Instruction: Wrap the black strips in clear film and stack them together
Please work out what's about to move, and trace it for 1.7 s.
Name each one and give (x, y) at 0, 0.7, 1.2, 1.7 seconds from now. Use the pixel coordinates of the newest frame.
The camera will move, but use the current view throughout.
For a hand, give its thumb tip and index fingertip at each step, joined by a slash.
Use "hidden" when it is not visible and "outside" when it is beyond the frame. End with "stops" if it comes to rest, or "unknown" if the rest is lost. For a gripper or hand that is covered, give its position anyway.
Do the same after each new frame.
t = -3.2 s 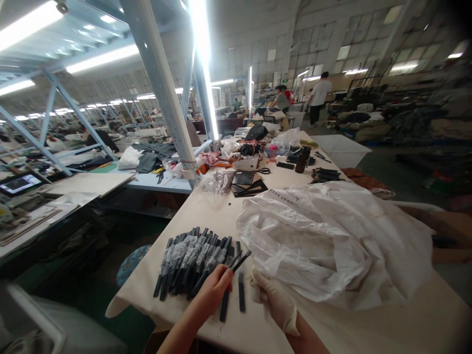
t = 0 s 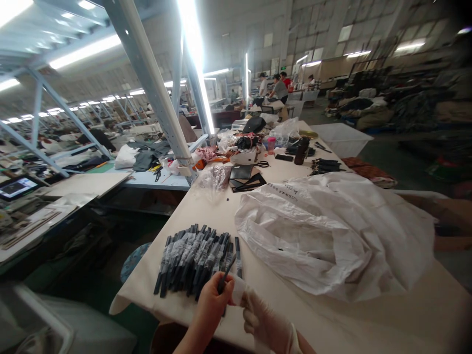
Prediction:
black strip: (225, 277) (239, 300) (233, 289) (225, 280)
piece of clear film: (238, 290) (264, 288) (255, 262) (254, 249)
left hand: (233, 281)/(230, 285) (241, 304)/(240, 306) (231, 303)/(232, 289) (216, 290)/(215, 302)
right hand: (242, 291)/(234, 298) (260, 263)/(260, 278) (244, 270)/(244, 281) (241, 257)/(234, 268)

